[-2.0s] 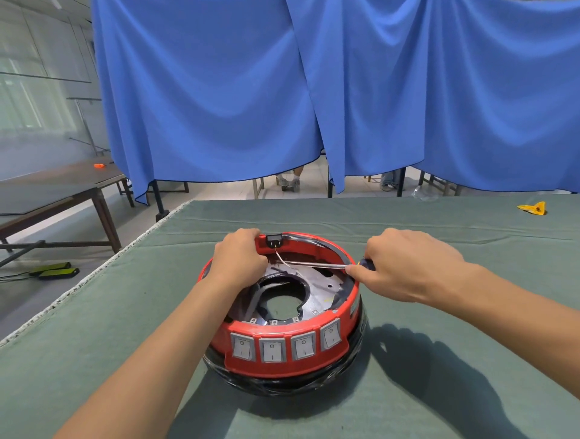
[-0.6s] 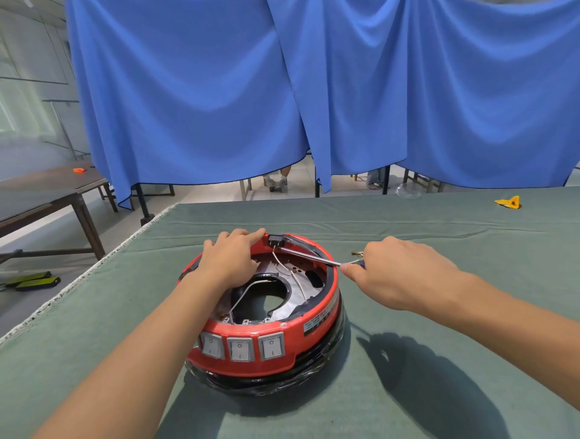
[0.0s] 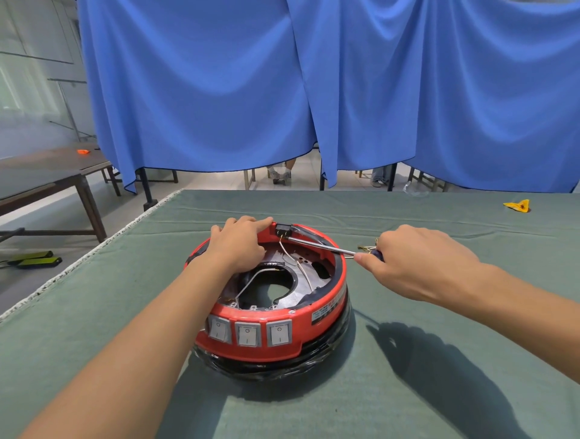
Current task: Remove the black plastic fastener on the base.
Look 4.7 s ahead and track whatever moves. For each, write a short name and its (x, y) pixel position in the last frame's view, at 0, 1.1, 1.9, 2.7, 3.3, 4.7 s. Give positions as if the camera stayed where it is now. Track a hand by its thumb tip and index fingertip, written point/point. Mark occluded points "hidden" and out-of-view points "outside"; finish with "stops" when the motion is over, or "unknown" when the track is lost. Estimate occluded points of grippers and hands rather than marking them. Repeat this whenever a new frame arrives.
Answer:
round red and black appliance base: (268, 299) (297, 294) (302, 271) (305, 274) (307, 276) (331, 291)
screwdriver with navy and orange handle: (372, 255) (371, 247) (330, 265) (319, 270) (303, 279) (372, 214)
white wire with brass terminals: (292, 263) (292, 263) (292, 263) (292, 263) (292, 263) (348, 252)
left hand: (255, 243)/(271, 211) (232, 231)/(240, 229) (238, 240)/(235, 244) (241, 242)/(252, 243) (242, 246)/(243, 247) (332, 235)/(345, 238)
right hand: (354, 247)/(396, 269) (347, 242)/(388, 267) (312, 252)/(348, 272) (315, 258)/(325, 263) (310, 289)/(318, 285) (374, 221)/(387, 217)

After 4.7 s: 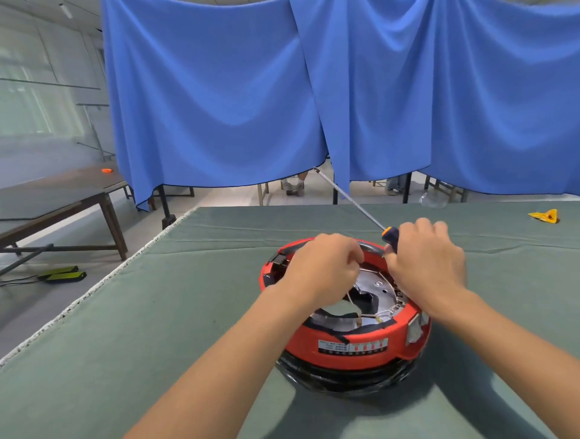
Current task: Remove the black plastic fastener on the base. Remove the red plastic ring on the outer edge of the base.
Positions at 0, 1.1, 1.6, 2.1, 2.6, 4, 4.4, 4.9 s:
round red and black appliance base: (346, 317) (339, 313) (339, 313) (339, 312) (337, 314) (332, 348) (334, 344) (335, 350)
screwdriver with navy and orange handle: (387, 233) (395, 228) (379, 190) (449, 254) (445, 310) hidden hidden hidden
white wire with brass terminals: (362, 276) (351, 226) (345, 217) (412, 251) (419, 258) stops
small black plastic fastener: (279, 260) (279, 260) (279, 260) (279, 260) (279, 260) (288, 269) (283, 269) (278, 271)
left hand: (346, 256)/(359, 259) (296, 218)/(302, 248) (312, 208)/(303, 217) (334, 263)/(326, 267) (333, 268)/(330, 274) (271, 275)/(292, 259) (268, 273)/(282, 258) (268, 275)/(286, 266)
right hand: (389, 240)/(403, 235) (389, 237)/(396, 238) (356, 203)/(366, 213) (428, 254)/(434, 270) (426, 290)/(445, 288) (293, 281)/(291, 252) (283, 270)/(287, 256) (290, 266)/(287, 263)

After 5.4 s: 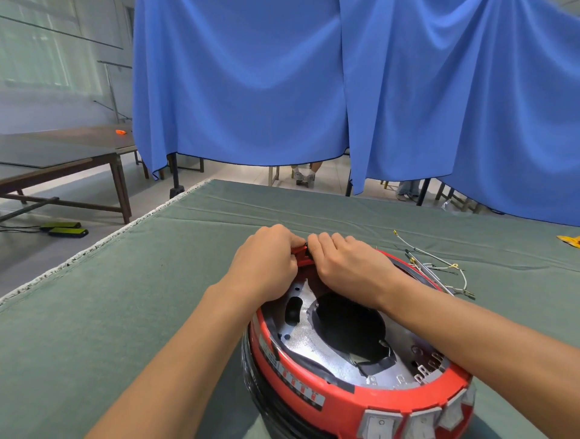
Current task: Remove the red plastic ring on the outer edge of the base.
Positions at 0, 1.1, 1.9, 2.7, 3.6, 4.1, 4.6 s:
round red and black appliance base: (355, 348) (354, 345) (353, 346) (354, 348) (355, 343) (355, 343) (356, 336)
small black plastic fastener: (307, 253) hidden (346, 247) (351, 248) (363, 222) (370, 219) (423, 232)
left hand: (287, 254)/(301, 262) (322, 243)/(324, 241) (321, 250)/(315, 236) (326, 252)/(313, 240) (337, 229)/(325, 212) (341, 238)/(342, 204) (329, 245)/(327, 239)
right hand: (324, 251)/(319, 252) (335, 243)/(335, 240) (334, 240)/(327, 240) (337, 240)/(332, 243) (342, 233)/(330, 223) (342, 226)/(347, 229) (415, 230)/(413, 238)

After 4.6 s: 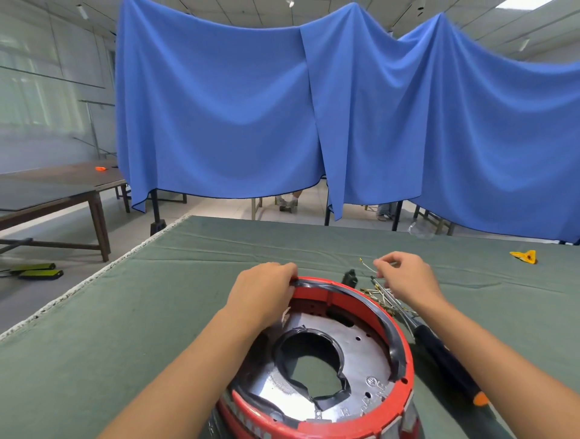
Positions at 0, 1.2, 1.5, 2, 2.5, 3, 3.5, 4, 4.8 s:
round red and black appliance base: (317, 367) (279, 317) (265, 292) (264, 291) (271, 282) (257, 283) (251, 281) stops
screwdriver with navy and orange handle: (420, 330) (397, 276) (378, 259) (372, 225) (365, 224) (333, 221) (304, 220) (327, 218) (330, 217)
left hand: (294, 278)/(293, 272) (349, 324)/(324, 317) (309, 303)/(298, 294) (299, 302)/(289, 288) (295, 305)/(275, 286) (293, 308)/(274, 286) (292, 308)/(274, 296) (293, 303)/(274, 289) (291, 305)/(275, 296)
right hand: (373, 259)/(373, 266) (398, 275)/(376, 267) (348, 269)/(362, 257) (372, 193)/(371, 227) (367, 199)/(388, 221) (341, 194)/(365, 214) (319, 195)/(341, 215) (340, 190)/(368, 210) (339, 189)/(360, 211)

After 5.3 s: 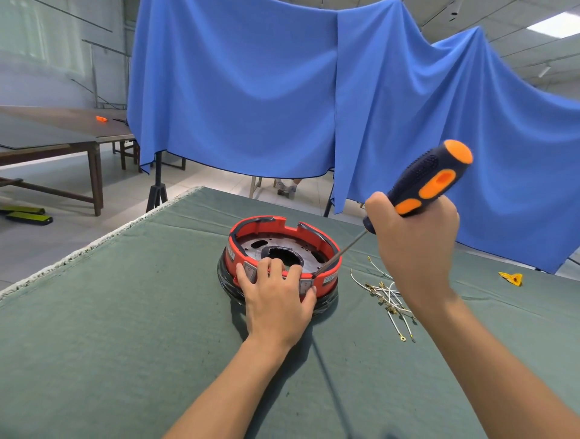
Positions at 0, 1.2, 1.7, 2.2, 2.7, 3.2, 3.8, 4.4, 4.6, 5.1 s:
round red and black appliance base: (281, 264) (281, 264) (282, 264) (282, 265) (283, 265) (284, 265) (293, 268) (291, 269) stops
screwdriver with navy and orange handle: (372, 223) (361, 202) (363, 208) (369, 209) (369, 206) (359, 186) (329, 180) (364, 201) (328, 190) (296, 181)
left hand: (310, 289)/(295, 278) (315, 286)/(294, 264) (314, 285)/(295, 267) (314, 286)/(295, 268) (314, 284)/(295, 267) (314, 286)/(297, 266) (316, 288)/(298, 273) (318, 296)/(299, 273) (318, 297)/(297, 275) (315, 301)/(294, 280)
right hand: (377, 201)/(398, 219) (362, 176)/(369, 193) (364, 182)/(368, 198) (371, 182)/(376, 199) (371, 179)/(374, 197) (359, 160)/(365, 176) (322, 156)/(332, 168) (369, 174)/(379, 197) (324, 152)/(344, 171) (282, 159)/(294, 168)

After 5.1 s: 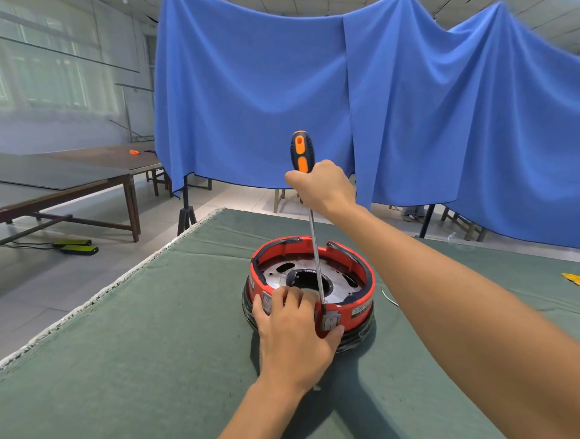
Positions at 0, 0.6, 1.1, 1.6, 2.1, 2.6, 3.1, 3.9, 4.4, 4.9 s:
round red and black appliance base: (310, 291) (312, 295) (316, 296) (316, 296) (318, 296) stops
screwdriver with navy and orange handle: (309, 199) (426, 236) (471, 292) (453, 324) (422, 304) (430, 302) (448, 324) (419, 305) (409, 305) (445, 323)
left hand: (342, 329)/(317, 306) (318, 302)/(325, 301) (317, 303)/(324, 304) (317, 303)/(324, 304) (317, 305)/(327, 308) (316, 303)/(326, 307) (317, 302)/(324, 305) (316, 302)/(329, 311) (312, 303)/(337, 300) (319, 329)/(326, 297)
right hand: (292, 178)/(306, 186) (432, 207)/(422, 229) (488, 268)/(473, 272) (469, 309)/(457, 317) (432, 288)/(424, 296) (442, 287)/(430, 293) (471, 310)/(454, 316) (432, 288)/(419, 296) (418, 287)/(404, 297) (467, 308)/(449, 315)

